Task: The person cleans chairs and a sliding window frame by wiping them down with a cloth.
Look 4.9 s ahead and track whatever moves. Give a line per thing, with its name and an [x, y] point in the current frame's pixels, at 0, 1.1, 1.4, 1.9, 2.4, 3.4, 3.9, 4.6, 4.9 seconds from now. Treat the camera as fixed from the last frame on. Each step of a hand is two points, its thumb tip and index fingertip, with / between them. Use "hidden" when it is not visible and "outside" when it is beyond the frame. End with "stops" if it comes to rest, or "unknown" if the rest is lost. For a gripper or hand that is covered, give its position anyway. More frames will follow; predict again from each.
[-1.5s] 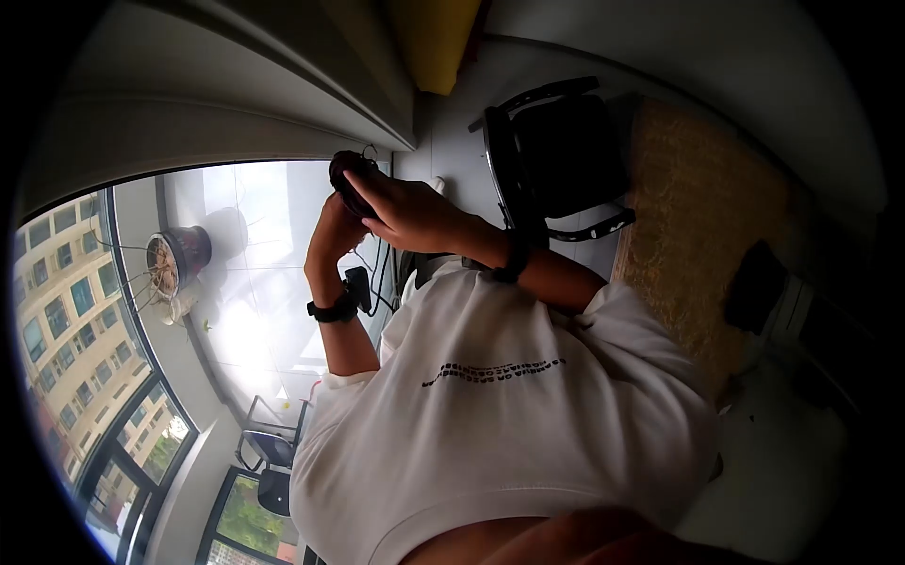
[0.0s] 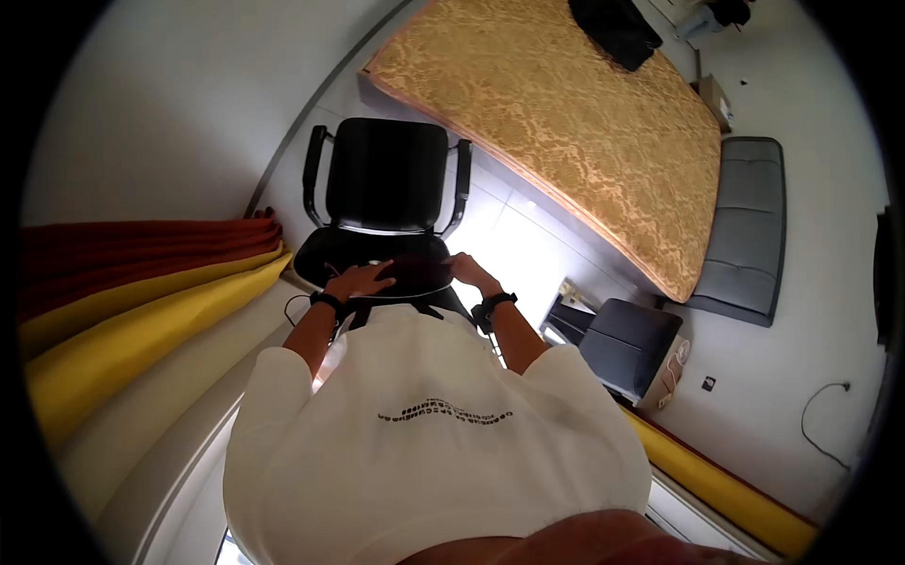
dark purple cloth: [414, 274] [418, 283] [415, 284] [354, 277] [349, 269] [331, 282] [314, 253] [308, 258] [300, 249]
left hand: [393, 284]/[389, 261] [399, 290]/[402, 272] [397, 298]/[416, 279] [354, 301]/[349, 280] [317, 302]/[291, 276] [340, 299]/[336, 262] [315, 258]/[306, 248] [309, 261]/[280, 263] [301, 246]/[289, 249]
right hand: [449, 270]/[439, 267] [426, 282]/[424, 272] [427, 288]/[427, 279] [344, 288]/[351, 266] [356, 291]/[351, 257] [332, 298]/[326, 281] [406, 298]/[411, 268] [413, 299]/[399, 268] [414, 299]/[399, 269]

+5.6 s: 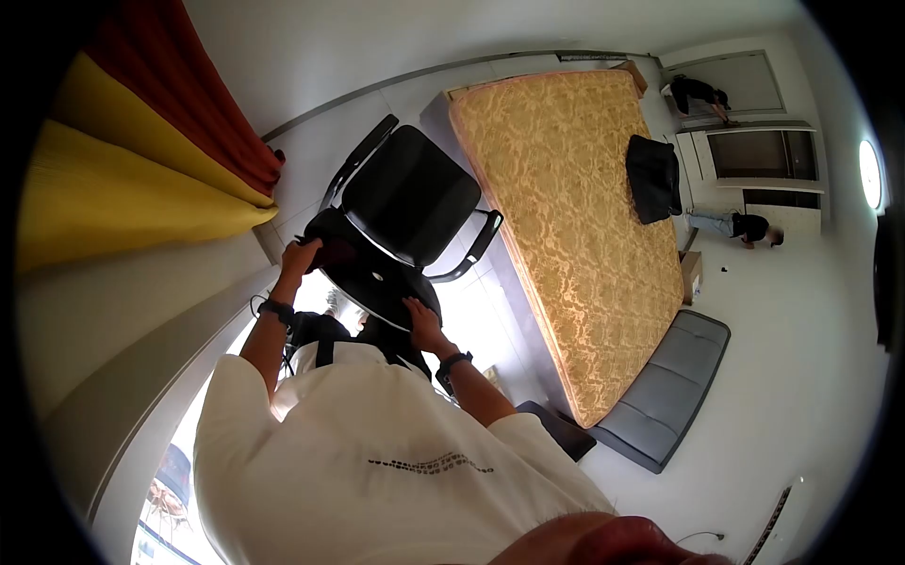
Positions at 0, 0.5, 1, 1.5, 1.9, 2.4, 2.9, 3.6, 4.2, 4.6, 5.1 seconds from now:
dark purple cloth: [320, 251] [312, 219] [331, 250] [388, 317] [355, 311] [383, 321] [402, 318] [414, 327] [527, 449] [548, 488] [571, 478]
left hand: [319, 242]/[314, 252] [315, 211]/[305, 218] [340, 263]/[314, 245] [416, 331]/[404, 316] [353, 313]/[351, 302] [363, 289]/[360, 277] [383, 302]/[377, 285] [364, 300]/[365, 291] [509, 436]/[520, 413] [548, 480]/[550, 478] [575, 475]/[579, 476]
right hand: [414, 327]/[404, 298] [415, 328]/[404, 298] [415, 326]/[409, 300] [406, 354]/[418, 323] [355, 326]/[363, 292] [387, 341]/[390, 314] [418, 344]/[424, 322] [418, 346]/[419, 333] [520, 453]/[537, 441] [548, 498]/[556, 503] [565, 487]/[568, 488]

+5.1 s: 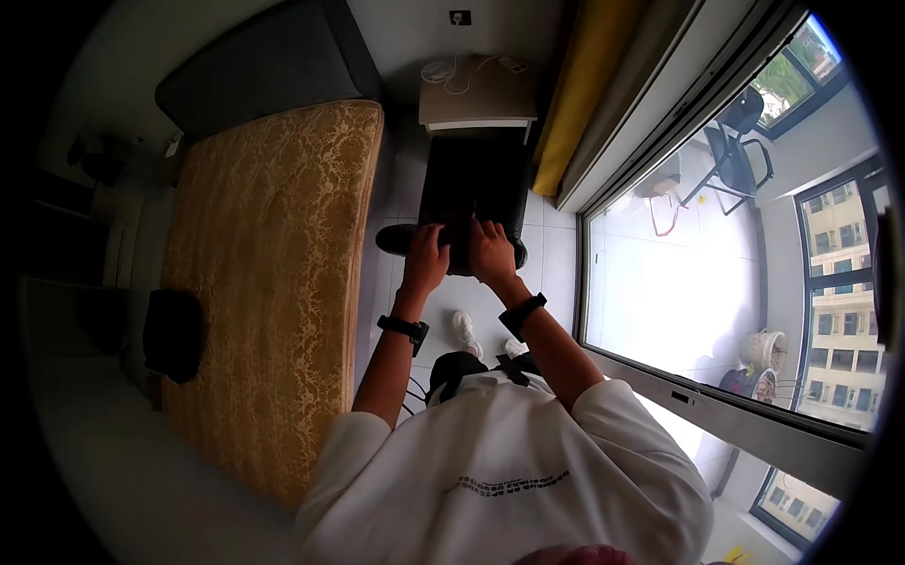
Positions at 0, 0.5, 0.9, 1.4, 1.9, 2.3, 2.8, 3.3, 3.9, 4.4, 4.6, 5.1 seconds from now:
dark purple cloth: [458, 246] [534, 276] [430, 262] [496, 296] [473, 247] [376, 226] [424, 249] [464, 254] [477, 261] [579, 305] [624, 329] [684, 418]
left hand: [447, 243]/[443, 227] [526, 275]/[537, 248] [420, 265]/[427, 236] [498, 257]/[479, 249] [456, 237]/[450, 242] [384, 240]/[371, 227] [404, 248]/[412, 233] [454, 278]/[458, 227] [451, 280]/[471, 242] [555, 286]/[571, 274] [602, 320]/[601, 308] [689, 389]/[672, 377]
right hand: [477, 239]/[476, 224] [540, 267]/[543, 256] [432, 278]/[439, 239] [506, 291]/[517, 290] [487, 244]/[488, 235] [403, 232]/[404, 229] [437, 259]/[446, 246] [464, 284]/[471, 236] [485, 285]/[492, 255] [603, 339]/[601, 339] [644, 366]/[643, 362] [692, 444]/[684, 442]

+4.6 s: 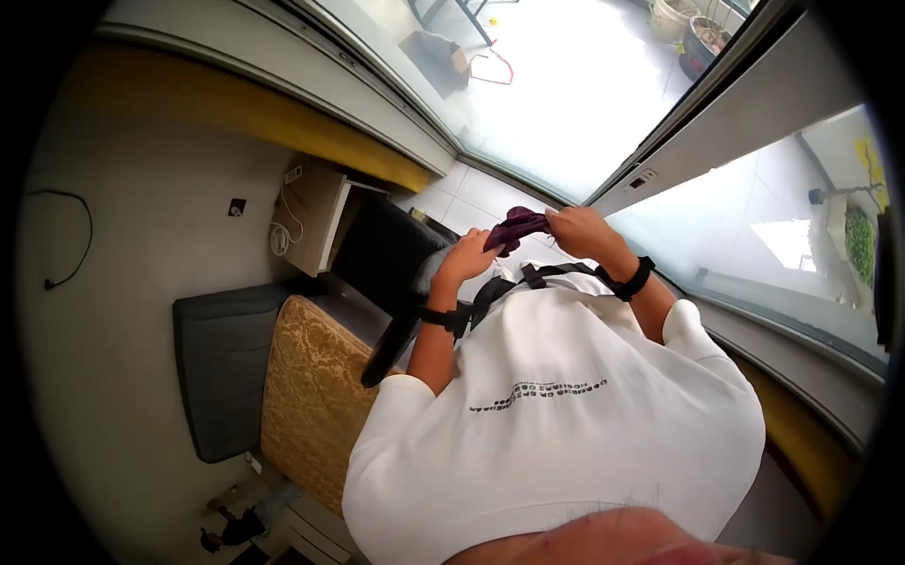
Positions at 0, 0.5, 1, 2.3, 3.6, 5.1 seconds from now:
dark purple cloth: [516, 229] [643, 210] [718, 165] [734, 156] [655, 203] [754, 250]
left hand: [498, 247]/[492, 237] [613, 186]/[591, 199] [709, 151]/[698, 103] [668, 119]/[679, 106] [652, 197]/[647, 202] [727, 222]/[725, 230]
right hand: [560, 228]/[558, 225] [678, 217]/[670, 222] [739, 182]/[763, 171] [741, 169]/[746, 149] [666, 214]/[671, 206] [799, 280]/[783, 255]

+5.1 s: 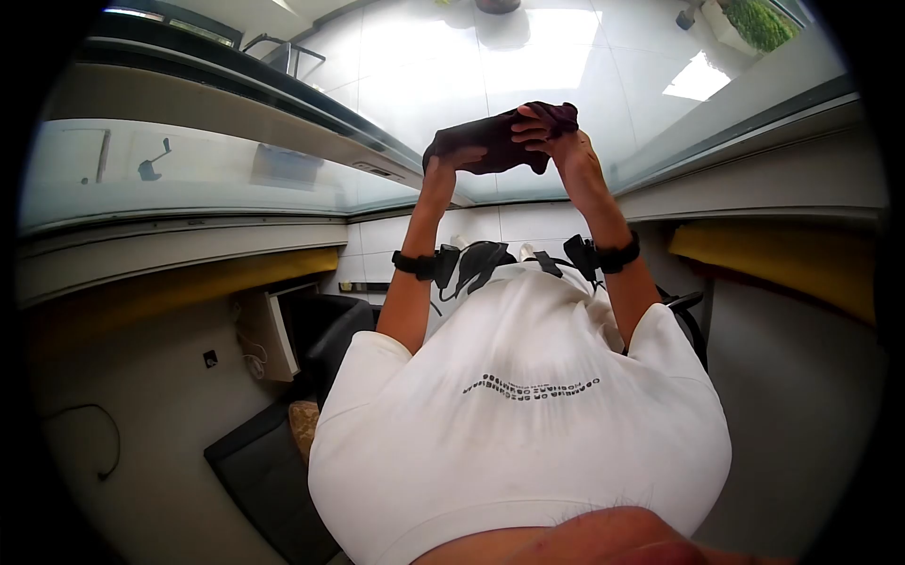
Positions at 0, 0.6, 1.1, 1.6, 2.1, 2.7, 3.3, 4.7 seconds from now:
dark purple cloth: [498, 140] [496, 117] [472, 95] [494, 133] [443, 48] [455, 116] [490, 74] [311, 103]
left hand: [456, 141]/[478, 144] [464, 146]/[458, 116] [442, 141]/[433, 114] [451, 179]/[439, 138] [392, 69]/[367, 43] [423, 135]/[403, 108] [475, 111]/[434, 84] [406, 154]/[352, 120]
right hand: [567, 117]/[525, 113] [546, 80]/[522, 79] [587, 64]/[534, 56] [549, 111]/[528, 95] [518, 93]/[514, 53] [519, 131]/[516, 127] [565, 97]/[587, 57] [258, 131]/[210, 86]

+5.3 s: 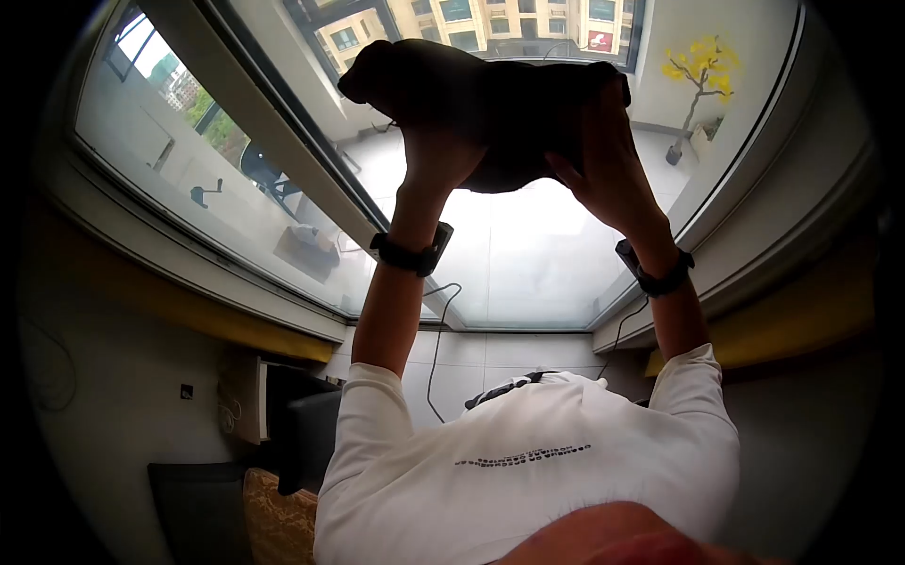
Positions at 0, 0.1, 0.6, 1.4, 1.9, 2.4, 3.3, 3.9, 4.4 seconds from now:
dark purple cloth: [498, 113] [581, 124] [652, 237] [573, 202] [527, 197] [536, 172] [396, 189] [398, 166] [476, 249]
left hand: [498, 117]/[487, 88] [579, 129]/[571, 92] [638, 259]/[651, 228] [564, 258]/[546, 192] [543, 225]/[551, 176] [565, 177]/[500, 122] [426, 188]/[364, 156] [438, 179]/[392, 140] [477, 263]/[462, 222]
right hand: [555, 151]/[586, 89] [615, 146]/[646, 99] [654, 239]/[655, 225] [578, 198]/[569, 177] [551, 223]/[547, 212] [577, 243]/[558, 246] [438, 244]/[423, 205] [455, 225]/[438, 191] [497, 258]/[491, 258]

